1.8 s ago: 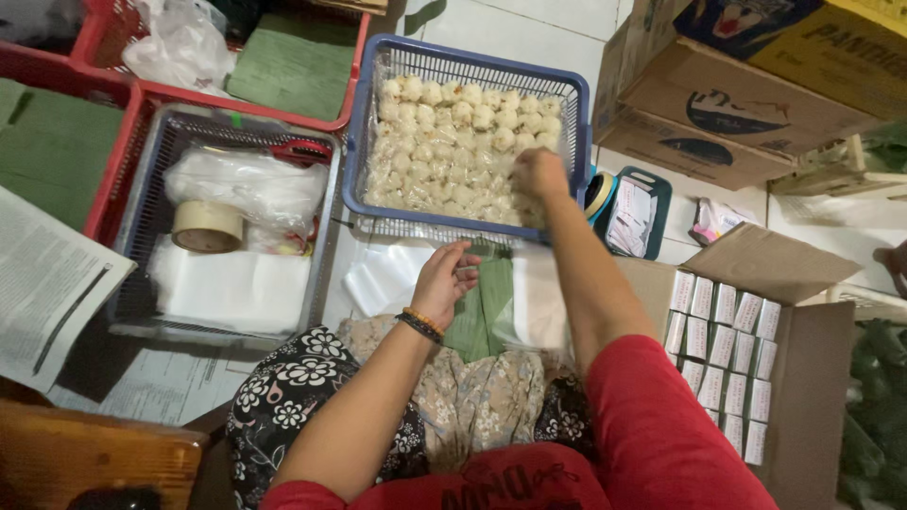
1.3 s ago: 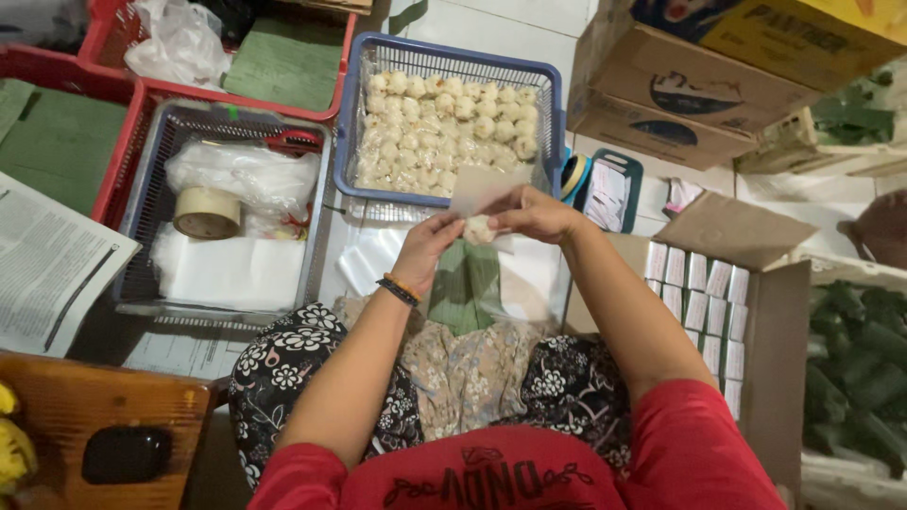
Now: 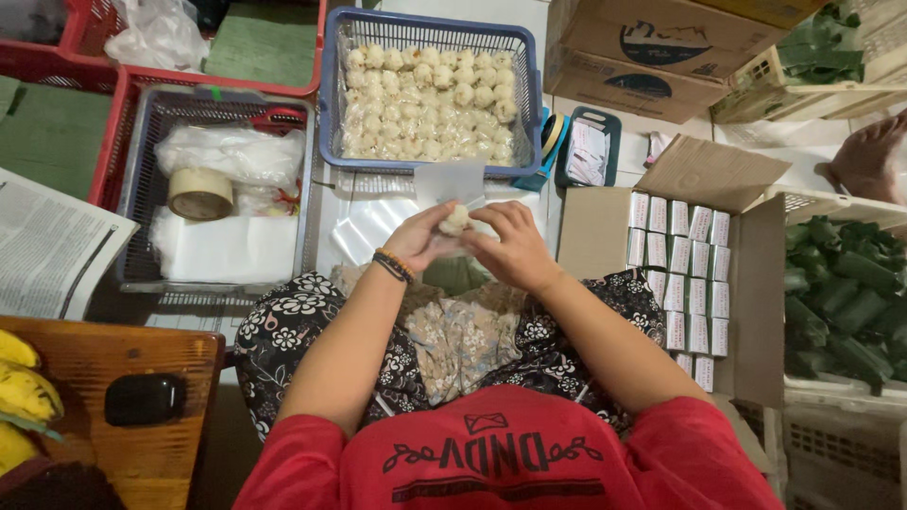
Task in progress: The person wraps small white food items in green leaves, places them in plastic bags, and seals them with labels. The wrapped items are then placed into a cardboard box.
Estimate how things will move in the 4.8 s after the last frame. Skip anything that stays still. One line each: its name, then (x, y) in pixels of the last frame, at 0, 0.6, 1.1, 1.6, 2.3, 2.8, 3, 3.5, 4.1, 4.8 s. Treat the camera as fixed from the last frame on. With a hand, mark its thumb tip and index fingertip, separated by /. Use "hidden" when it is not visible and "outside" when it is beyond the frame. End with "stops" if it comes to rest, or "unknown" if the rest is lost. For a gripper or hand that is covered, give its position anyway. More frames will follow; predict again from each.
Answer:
white rice ball: (455, 220) (459, 231) (479, 245) (457, 240) (477, 223) (482, 214) (515, 189) (527, 183) (483, 218) (466, 225)
translucent plastic wrapping sheet: (451, 193) (458, 239) (478, 232) (463, 228) (486, 215) (477, 206) (514, 182) (527, 176) (482, 216) (464, 219)
green banana leaf strip: (453, 275) (453, 275) (453, 275) (453, 275) (453, 275) (453, 275) (453, 275) (461, 239) (462, 224) (451, 225)
left hand: (446, 206)/(462, 205) (455, 216)/(467, 216) (474, 230)/(484, 230) (454, 222)/(464, 214) (477, 236)/(462, 180) (481, 197)/(483, 197) (467, 186)/(471, 197) (475, 223)/(459, 231) (470, 210)/(473, 198) (462, 211)/(465, 204)
right hand: (473, 256)/(462, 232) (482, 260)/(466, 239) (485, 224)/(496, 211) (467, 254)/(463, 232) (488, 235)/(505, 187) (482, 232)/(489, 201) (512, 198)/(514, 180) (525, 192)/(527, 177) (488, 226)/(491, 217) (492, 263)/(480, 242)

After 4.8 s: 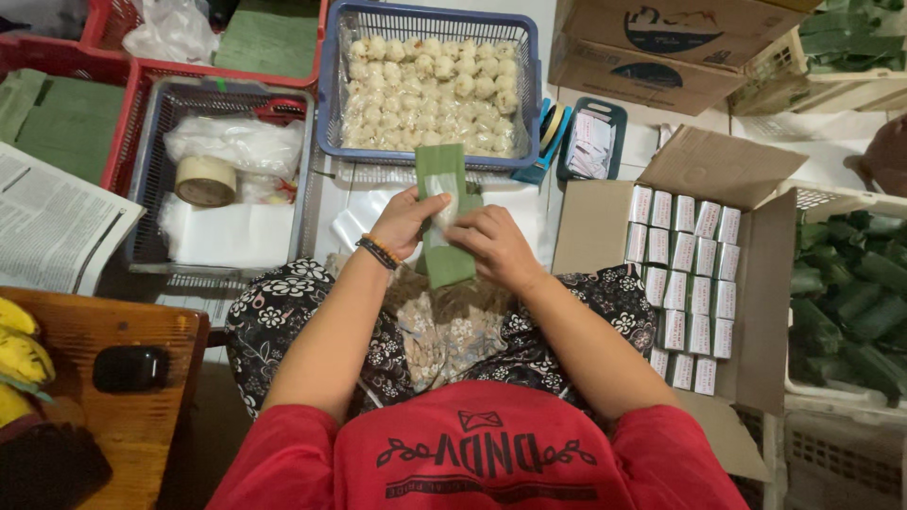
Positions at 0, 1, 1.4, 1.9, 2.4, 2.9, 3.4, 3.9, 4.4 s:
green banana leaf strip: (445, 215) (453, 215) (458, 206) (463, 212) (484, 183) (479, 184) (473, 201) (425, 185) (417, 180)
clear plastic bag: hidden hidden hidden hidden (396, 215) (395, 215) (382, 206) (383, 185) (402, 175)
left hand: (443, 199)/(448, 192) (442, 208)/(449, 211) (438, 201)/(455, 204) (466, 214)/(455, 196) (418, 177)/(383, 179) (397, 173)/(394, 174) (385, 173)/(382, 174) (374, 173)/(371, 168) (408, 186)/(406, 177)
right hand: (467, 251)/(452, 228) (453, 245)/(450, 213) (460, 226)/(464, 206) (470, 220)/(468, 202) (493, 189)/(491, 180) (486, 191)/(486, 181) (478, 204)/(477, 196) (426, 181)/(425, 181) (419, 180)/(416, 177)

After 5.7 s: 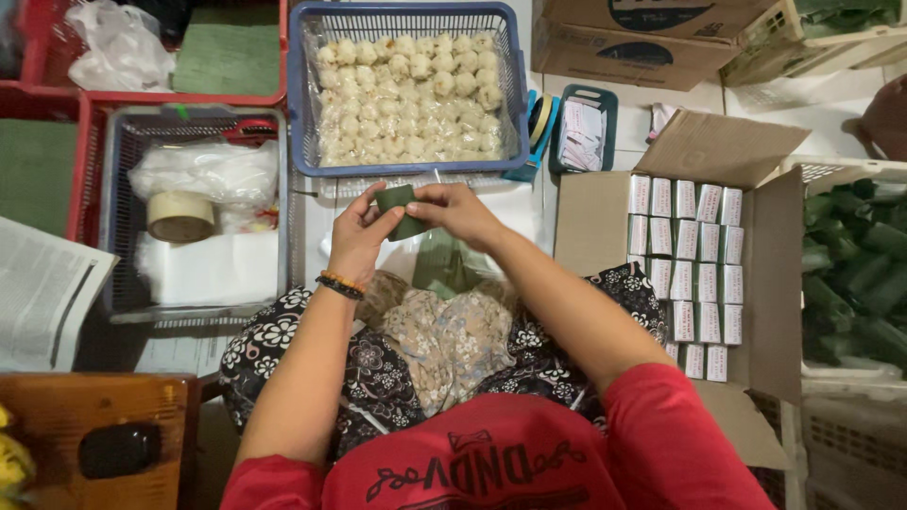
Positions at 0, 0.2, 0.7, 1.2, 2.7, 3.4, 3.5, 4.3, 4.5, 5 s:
green banana leaf strip: (401, 211) (394, 205) (392, 196) (395, 193) (408, 238) (415, 242) (414, 247) (428, 257) stops
clear plastic bag: (412, 205) (413, 202) (411, 195) (412, 189) (426, 232) (431, 235) (430, 237) (431, 253) (429, 246) (426, 258)
left hand: (396, 212)/(387, 184) (390, 206)/(379, 180) (391, 195)/(380, 172) (394, 192)/(384, 169) (416, 250)/(382, 203) (424, 262)/(402, 221) (428, 259)/(428, 235) (418, 273)/(407, 231) (418, 279)/(398, 234) (425, 280)/(408, 229)
right hand: (408, 206)/(401, 202) (490, 122)/(486, 113) (572, 102)/(588, 107) (570, 112)/(580, 107) (441, 262)/(451, 221) (441, 267)/(443, 251) (437, 268)/(439, 253) (449, 283)/(449, 251) (452, 273)/(453, 225) (450, 273)/(450, 254)

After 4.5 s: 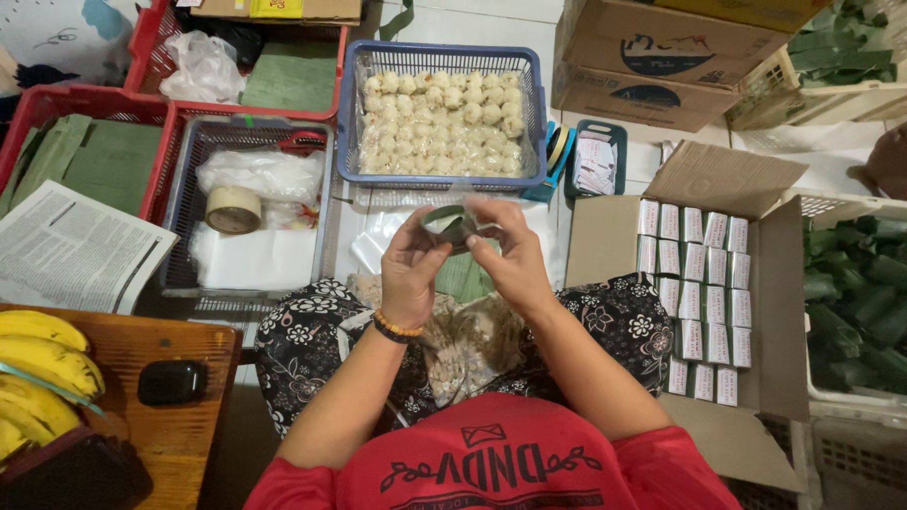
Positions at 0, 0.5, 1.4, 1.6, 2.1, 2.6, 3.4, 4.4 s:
green banana leaf strip: (449, 225) (450, 228) (460, 247) (458, 246) (455, 246) (451, 246) (453, 240) (492, 271)
clear plastic bag: (456, 218) (453, 226) (460, 247) (458, 246) (455, 246) (451, 246) (453, 240) (492, 274)
left hand: (444, 247)/(430, 208) (450, 246)/(439, 205) (465, 240)/(454, 233) (461, 241)/(450, 235) (457, 239)/(449, 234) (453, 239)/(445, 233) (460, 245)/(442, 226) (487, 305)/(476, 228)
right hand: (473, 243)/(477, 201) (473, 240)/(474, 220) (537, 180)/(521, 180) (568, 166)/(564, 174) (542, 162)/(538, 164) (530, 174)/(532, 182) (471, 242)/(471, 246) (499, 299)/(507, 268)

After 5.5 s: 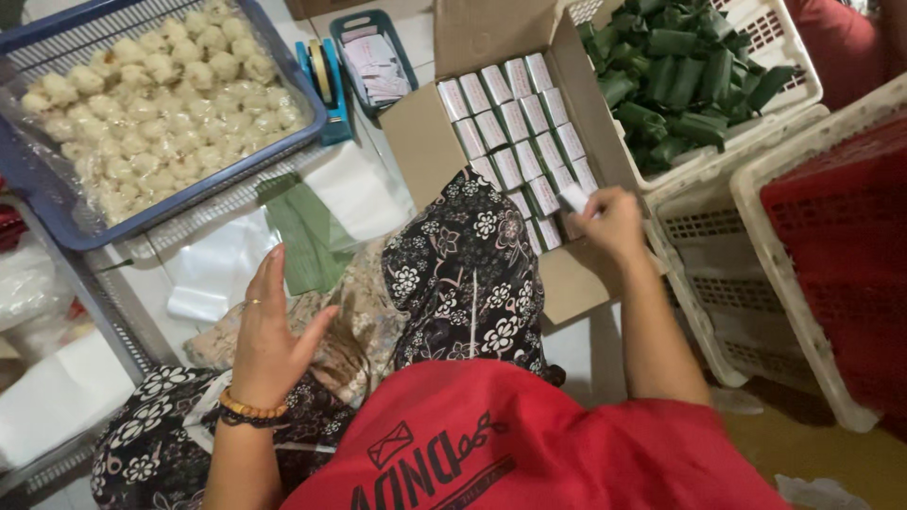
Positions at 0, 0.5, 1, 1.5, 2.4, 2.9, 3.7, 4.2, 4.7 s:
clear plastic bag: (572, 200) (541, 188) hidden hidden hidden hidden hidden hidden hidden
white label with red print: (574, 197) (541, 186) hidden hidden hidden hidden hidden hidden hidden
white rice ball: hidden hidden hidden hidden hidden (188, 47) (188, 142) (229, 258) (238, 283)
translucent plastic wrapping sheet: (354, 191) (354, 191) (354, 191) (326, 186) (252, 152) (219, 58) (206, 121) (256, 248) (236, 259)
left hand: (334, 310)/(275, 247) (346, 307)/(310, 250) (293, 304)/(268, 270) (280, 298)/(227, 251) (208, 245)/(212, 241) (217, 239)/(230, 231) (202, 238)/(192, 226) (195, 279)/(204, 245) (216, 277)/(236, 253)
right hand: (574, 217)/(589, 217) (534, 219)/(534, 217) (383, 196)/(379, 180) (311, 245)/(315, 238) (208, 99)/(207, 118) (193, 74)/(165, 43) (189, 134)/(172, 128) (241, 245)/(211, 238) (241, 311)/(212, 282)

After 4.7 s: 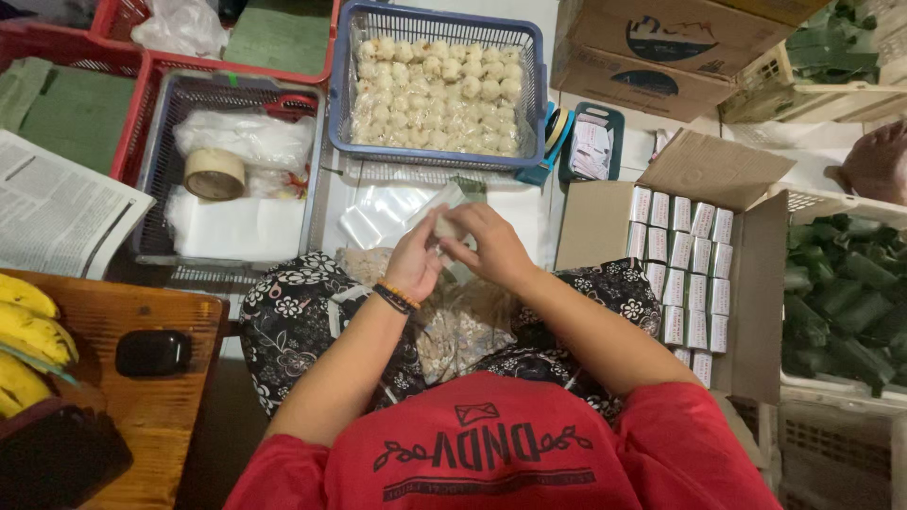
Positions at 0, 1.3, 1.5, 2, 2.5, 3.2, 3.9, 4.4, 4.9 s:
white rice ball: (446, 227) (456, 255) (447, 263) (462, 245) (487, 208) (535, 181) (487, 214) (459, 221) hidden
translucent plastic wrapping sheet: (441, 213) (464, 244) (448, 253) (474, 231) (483, 204) (535, 175) (484, 210) (458, 211) hidden
left hand: (429, 215)/(447, 208) (452, 242)/(462, 232) (447, 241)/(465, 229) (465, 265)/(454, 203) (464, 195)/(464, 191) (476, 207)/(471, 210) (478, 207)/(477, 193) (457, 207)/(463, 202) (469, 214)/(478, 211)
right hand: (447, 245)/(448, 214) (474, 245)/(477, 220) (466, 273)/(457, 251) (477, 257)/(489, 216) (496, 226)/(500, 200) (536, 193)/(535, 178) (490, 222)/(493, 214) (494, 263)/(468, 230) (479, 229)/(492, 239)

